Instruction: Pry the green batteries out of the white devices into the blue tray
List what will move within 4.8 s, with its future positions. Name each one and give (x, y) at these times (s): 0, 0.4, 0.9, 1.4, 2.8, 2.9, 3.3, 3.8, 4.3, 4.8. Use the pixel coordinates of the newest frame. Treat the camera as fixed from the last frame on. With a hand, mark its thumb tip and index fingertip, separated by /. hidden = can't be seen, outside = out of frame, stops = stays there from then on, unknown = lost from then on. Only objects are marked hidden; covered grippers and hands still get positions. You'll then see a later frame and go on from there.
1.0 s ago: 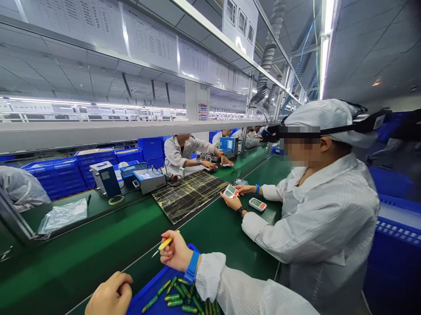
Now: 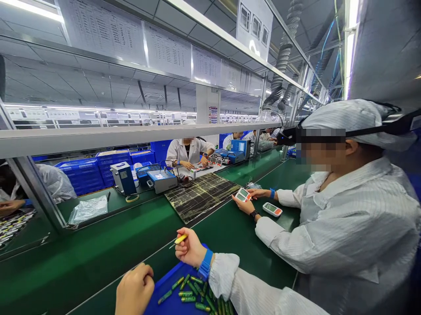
yellow pry tool: (180, 239) (181, 238) (181, 238) (181, 238) (209, 220) (214, 227) (191, 236) (156, 250) (170, 247) (184, 244)
white device with orange trim: (272, 209) (272, 209) (272, 209) (272, 209) (204, 236) (204, 236) (182, 251) (150, 267) (149, 272) (151, 276)
white device with orange trim: (243, 195) (243, 195) (243, 195) (243, 195) (214, 223) (212, 225) (199, 232) (178, 243) stops
left hand: (143, 277)/(150, 282) (144, 277)/(150, 281) (144, 276)/(151, 280) (143, 276)/(150, 281) (140, 279)/(149, 281) (140, 281)/(149, 282) (142, 286)/(152, 287) (135, 275)/(144, 267) (167, 282)/(150, 251) (156, 296)/(154, 262)
right hand: (178, 232)/(181, 236) (179, 232)/(182, 235) (179, 232)/(182, 236) (179, 232)/(182, 236) (200, 231)/(202, 224) (206, 236)/(208, 230) (185, 248)/(188, 241) (155, 275)/(155, 257) (157, 246)/(155, 255) (175, 232)/(180, 247)

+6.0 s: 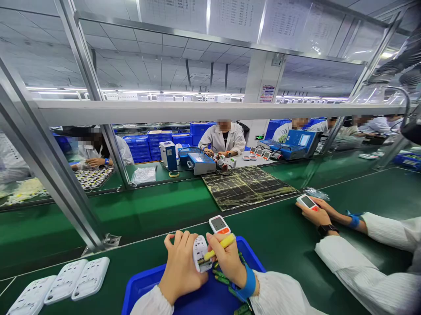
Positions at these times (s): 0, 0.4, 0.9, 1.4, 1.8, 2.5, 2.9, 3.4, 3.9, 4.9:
yellow pry tool: (218, 248) (223, 258) (216, 259) (211, 251) (217, 218) (215, 220) (213, 226) (211, 235) (223, 232) (216, 231)
white device with orange trim: (201, 254) (204, 259) (208, 271) (205, 267) (165, 237) (119, 260) stops
white device with orange trim: (220, 227) (220, 227) (220, 227) (220, 227) (214, 228) (203, 226) (206, 257) (193, 242) (188, 246) (188, 246)
left hand: (199, 268)/(201, 242) (204, 273)/(206, 247) (212, 280)/(212, 262) (199, 282)/(204, 259) (163, 248)/(163, 230) (158, 243)/(160, 218) (200, 271)/(190, 228) (203, 256)/(185, 226) (188, 261)/(184, 234) (189, 260)/(187, 237)
right hand: (207, 234)/(209, 254) (207, 246)/(216, 268) (205, 252)/(215, 272) (202, 245)/(215, 264) (211, 214)/(209, 216) (207, 233)/(212, 225) (210, 233)/(204, 243) (203, 237)/(200, 234) (218, 217)/(216, 234) (204, 232)/(211, 238)

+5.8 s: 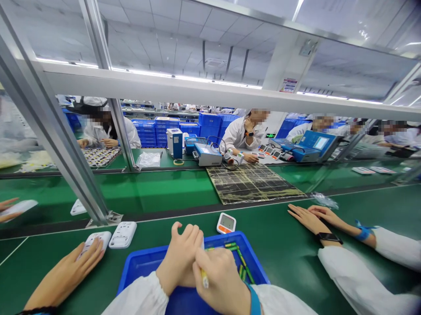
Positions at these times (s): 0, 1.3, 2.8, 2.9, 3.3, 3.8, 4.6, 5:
yellow pry tool: (205, 278) (221, 241) (228, 213) (228, 215) (213, 209) (213, 218) (222, 222) (221, 223)
white device with orange trim: hidden (198, 252) (77, 248) stops
white device with orange trim: (226, 223) (226, 223) (222, 225) (221, 222) (204, 214) (200, 227) (191, 228) (193, 230)
left hand: (201, 256)/(202, 245) (195, 269)/(198, 246) (178, 230)/(188, 213) (192, 233)/(199, 219) (188, 234)/(188, 207) (205, 240)/(192, 212) (194, 243)/(188, 219) (196, 246)/(189, 221)
right hand: (197, 263)/(196, 272) (215, 243)/(221, 249) (221, 217)/(221, 216) (217, 227)/(220, 221) (201, 223)/(206, 211) (209, 223)/(203, 215) (219, 210)/(217, 224) (218, 209)/(217, 224)

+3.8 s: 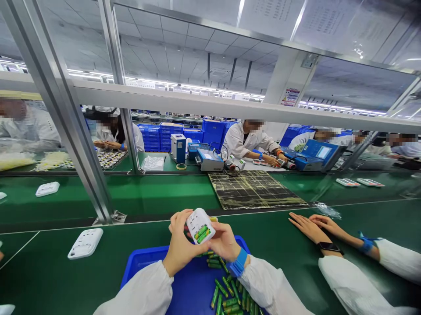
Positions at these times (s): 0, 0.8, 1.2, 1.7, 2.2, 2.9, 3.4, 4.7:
yellow pry tool: (213, 220) (221, 224) (220, 225) (219, 228) (216, 238) (210, 258) (221, 238) (216, 227)
white device with orange trim: (200, 227) (192, 229) (193, 231) (199, 236) (200, 238) (204, 251) (208, 261) (45, 251)
left hand: (205, 240)/(193, 213) (194, 243)/(190, 220) (196, 247)/(190, 222) (200, 252)/(199, 226) (200, 255)/(201, 231) (215, 272)/(218, 256) (209, 279)/(210, 251) unknown
right hand: (209, 223)/(204, 217) (218, 212)/(217, 226) (218, 212)/(217, 226) (217, 213)/(217, 227) (213, 226)/(211, 244) (204, 250)/(203, 264) (212, 228)/(213, 247) (215, 214)/(217, 225)

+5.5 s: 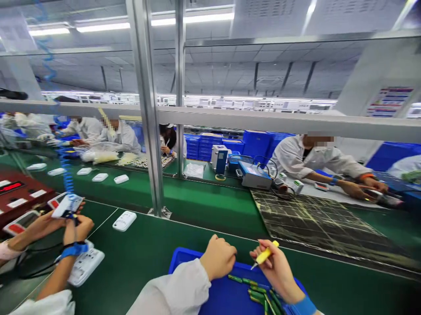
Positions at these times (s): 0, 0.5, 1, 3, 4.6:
yellow pry tool: (266, 254) (267, 255) (266, 256) (270, 259) (262, 245)
left hand: (233, 257)/(235, 258) (234, 259)/(233, 259) (234, 261)/(233, 262) (236, 265)/(237, 262) (244, 261)/(245, 239)
right hand: (259, 237)/(268, 253) (260, 237)/(272, 256) (257, 239)/(268, 255) (258, 245)/(265, 253) (263, 252)/(257, 245)

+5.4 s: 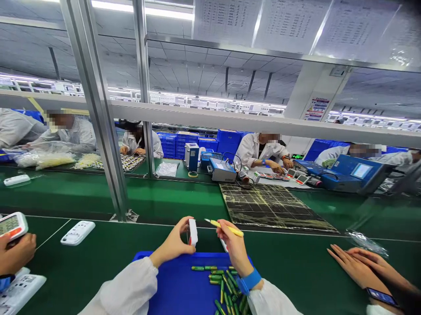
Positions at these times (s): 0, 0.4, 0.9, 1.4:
yellow pry tool: (226, 227) (225, 240) (224, 242) (224, 246)
white device with orange trim: (192, 234) (196, 247) stops
left hand: (192, 251)/(195, 219) (196, 269)/(199, 234) stops
right hand: (221, 221)/(218, 223) (214, 236)/(221, 239) (212, 238)/(220, 242) (212, 244)/(219, 249)

